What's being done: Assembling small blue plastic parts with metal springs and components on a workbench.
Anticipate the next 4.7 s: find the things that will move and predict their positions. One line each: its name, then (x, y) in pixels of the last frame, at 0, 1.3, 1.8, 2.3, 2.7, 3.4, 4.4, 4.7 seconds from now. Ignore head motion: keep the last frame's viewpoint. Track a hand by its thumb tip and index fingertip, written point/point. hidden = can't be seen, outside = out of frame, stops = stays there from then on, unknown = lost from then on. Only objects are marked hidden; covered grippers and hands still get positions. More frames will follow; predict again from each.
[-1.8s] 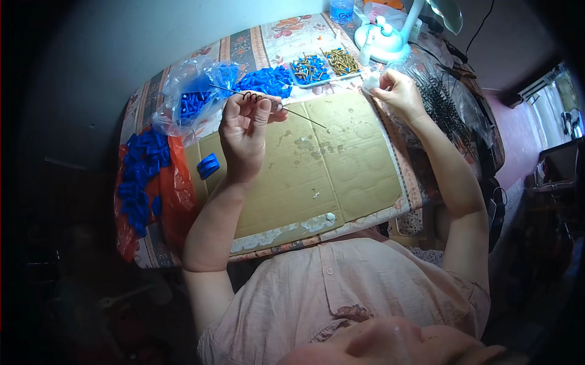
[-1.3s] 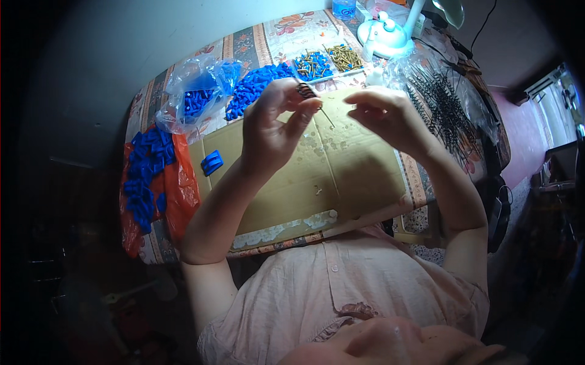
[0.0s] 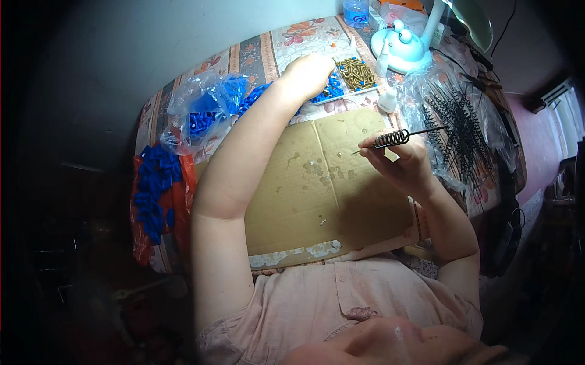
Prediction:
black coiled antenna wire: (392, 139) (430, 130) (428, 135) (426, 141) stops
left hand: (325, 78)/(324, 74) (335, 147)/(342, 148) (340, 151)/(348, 153) stops
right hand: (363, 151)/(367, 148) (378, 143)/(375, 137) (373, 147)/(373, 141) (372, 152)/(370, 145) (373, 152)/(373, 145) (371, 156)/(372, 146) (374, 151)/(371, 146) (373, 151)/(369, 147)

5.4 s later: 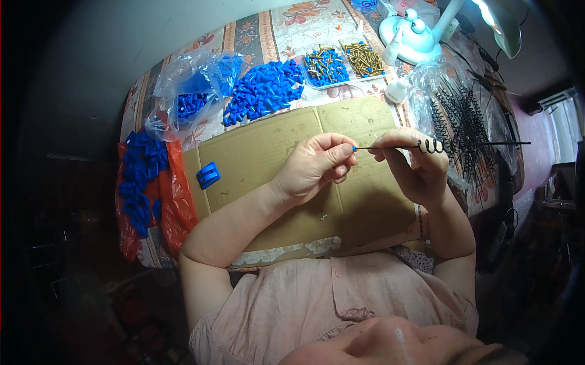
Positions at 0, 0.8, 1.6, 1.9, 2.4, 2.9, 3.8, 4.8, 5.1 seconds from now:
black coiled antenna wire: (437, 146) (429, 143) (394, 124) (383, 119) (381, 121) (383, 122) (390, 106) stops
small blue-tipped brass connector: (354, 149) (353, 152) (352, 146) (351, 144) (352, 144) (351, 146) (354, 135) stops
left hand: (346, 144)/(353, 147) (347, 147)/(354, 151) (329, 126)/(335, 116) (332, 126)/(338, 118) (332, 126)/(340, 119) (334, 129)/(341, 121) (335, 128)/(341, 121) (339, 129)/(345, 122) (340, 130)/(346, 123)

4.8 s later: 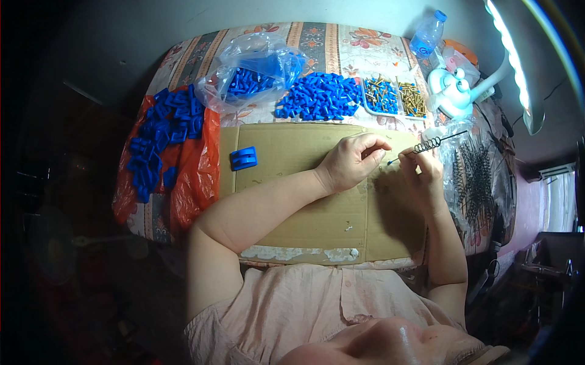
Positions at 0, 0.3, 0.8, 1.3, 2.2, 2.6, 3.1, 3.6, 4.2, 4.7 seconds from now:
black coiled antenna wire: (427, 145) (426, 145) (423, 144) (424, 144) (421, 149) (427, 163) (425, 151) stops

